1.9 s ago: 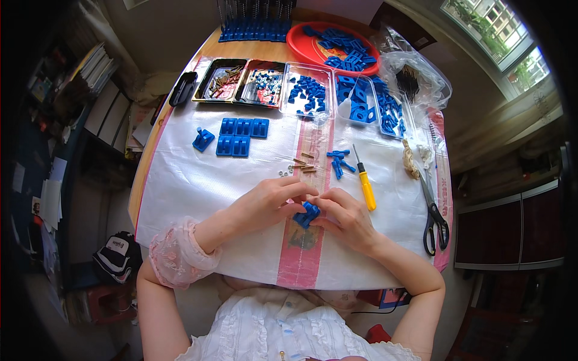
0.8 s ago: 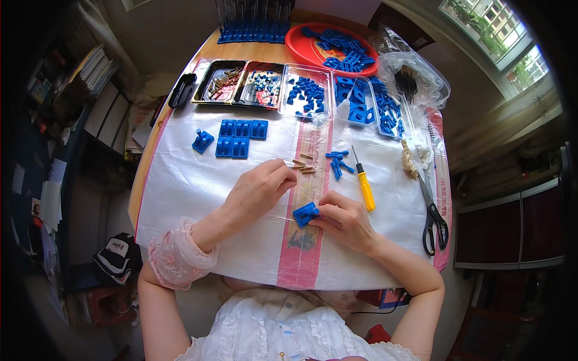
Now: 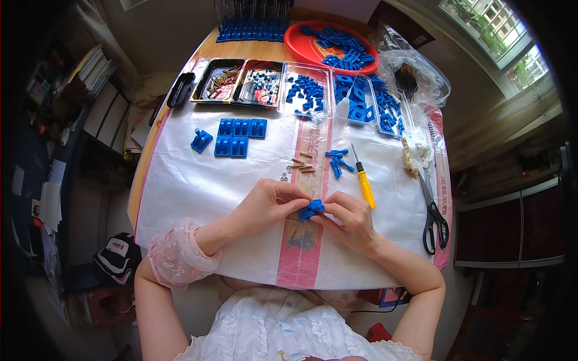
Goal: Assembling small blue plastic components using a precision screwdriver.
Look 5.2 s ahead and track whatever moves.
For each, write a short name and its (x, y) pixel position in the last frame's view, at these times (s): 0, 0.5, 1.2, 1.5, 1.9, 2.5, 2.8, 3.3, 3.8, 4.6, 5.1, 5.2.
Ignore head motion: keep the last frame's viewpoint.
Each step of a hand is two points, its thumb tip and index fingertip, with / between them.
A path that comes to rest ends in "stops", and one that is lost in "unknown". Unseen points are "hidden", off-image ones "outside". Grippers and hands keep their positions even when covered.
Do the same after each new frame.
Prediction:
blue plastic hinged bracket: (312, 209) (313, 204) (304, 171) (298, 165) (294, 163) stops
yellow-handled screwdriver: (363, 179) (363, 179) (362, 174) (365, 173) (335, 201) (333, 200) stops
left hand: (305, 206)/(309, 200) (309, 214)/(312, 201) (296, 174)/(298, 165) (292, 171)/(292, 162) stops
right hand: (316, 218)/(321, 209) (319, 214)/(327, 206) (359, 179)/(371, 169) (366, 180)/(370, 167) (336, 206)/(339, 193) (337, 206)/(337, 190) (328, 209)/(335, 191) (328, 208)/(336, 201) (329, 206)/(337, 199) stops

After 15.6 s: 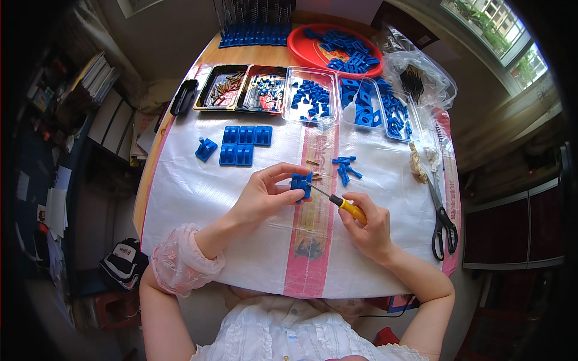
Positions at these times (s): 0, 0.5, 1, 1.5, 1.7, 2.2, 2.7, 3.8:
blue plastic hinged bracket: (301, 186) (300, 185) (298, 187) (299, 188) (299, 188) (300, 193) (299, 198) (300, 198)
left hand: (304, 193)/(309, 173) (304, 192)/(307, 172) (300, 185)/(307, 175) (299, 181)/(307, 176) (297, 180)/(307, 176) (301, 186)/(311, 183) (301, 194)/(311, 191) (303, 197)/(315, 186)
right hand: (341, 211)/(346, 199) (342, 210)/(348, 200) (342, 209)/(349, 199) (343, 209)/(351, 199) (344, 209)/(351, 199) (343, 216)/(348, 203) (341, 221)/(346, 208) (343, 217)/(343, 215)

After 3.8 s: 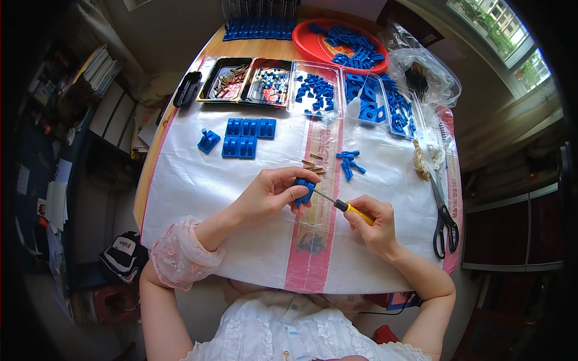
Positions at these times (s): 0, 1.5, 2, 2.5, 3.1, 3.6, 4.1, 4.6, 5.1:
blue plastic hinged bracket: (303, 191) (300, 177) (329, 209) (329, 208) (332, 214) (315, 193) (308, 184) stops
yellow-handled screwdriver: (348, 208) (358, 198) (341, 236) (341, 242) (353, 237) (356, 207) (350, 204) stops
left hand: (306, 190)/(318, 179) (304, 177)/(317, 165) (323, 208)/(339, 187) (326, 215)/(341, 192) (329, 222)/(345, 198) (313, 185)/(328, 183) (306, 176)/(318, 175) (306, 180)/(319, 168) (311, 188)/(321, 173)
right hand: (346, 212)/(346, 209) (351, 206)/(358, 197) (335, 232)/(335, 203) (336, 232)/(337, 205) (340, 222)/(339, 210) (343, 213)/(358, 188) (344, 208)/(352, 197) (349, 203)/(355, 193) (348, 206)/(354, 197)

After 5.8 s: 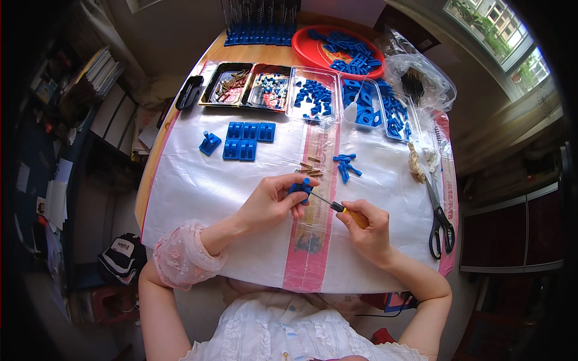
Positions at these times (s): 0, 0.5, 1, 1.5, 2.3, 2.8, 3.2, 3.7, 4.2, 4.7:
blue plastic hinged bracket: (301, 190) (300, 192) (300, 192) (303, 182) (319, 216) (319, 217) (320, 217) (311, 196) (177, 149) (192, 135)
yellow-handled screwdriver: (344, 210) (341, 212) (341, 213) (354, 201) (347, 222) (347, 221) (348, 222) (366, 204) (355, 201) (354, 205)
left hand: (304, 197)/(317, 185) (303, 199)/(317, 188) (304, 199)/(318, 188) (309, 192)/(319, 175) (323, 227)/(332, 211) (321, 229)/(332, 212) (323, 230)/(332, 213) (319, 209)/(326, 191) (186, 153)/(187, 141) (195, 139)/(189, 126)
right hand: (338, 213)/(343, 204) (338, 213)/(338, 212) (339, 211)/(338, 215) (346, 203)/(349, 201) (330, 222)/(332, 212) (331, 223)/(332, 211) (330, 224)/(332, 212) (350, 210)/(357, 183) (343, 206)/(346, 185) (341, 209)/(342, 194)

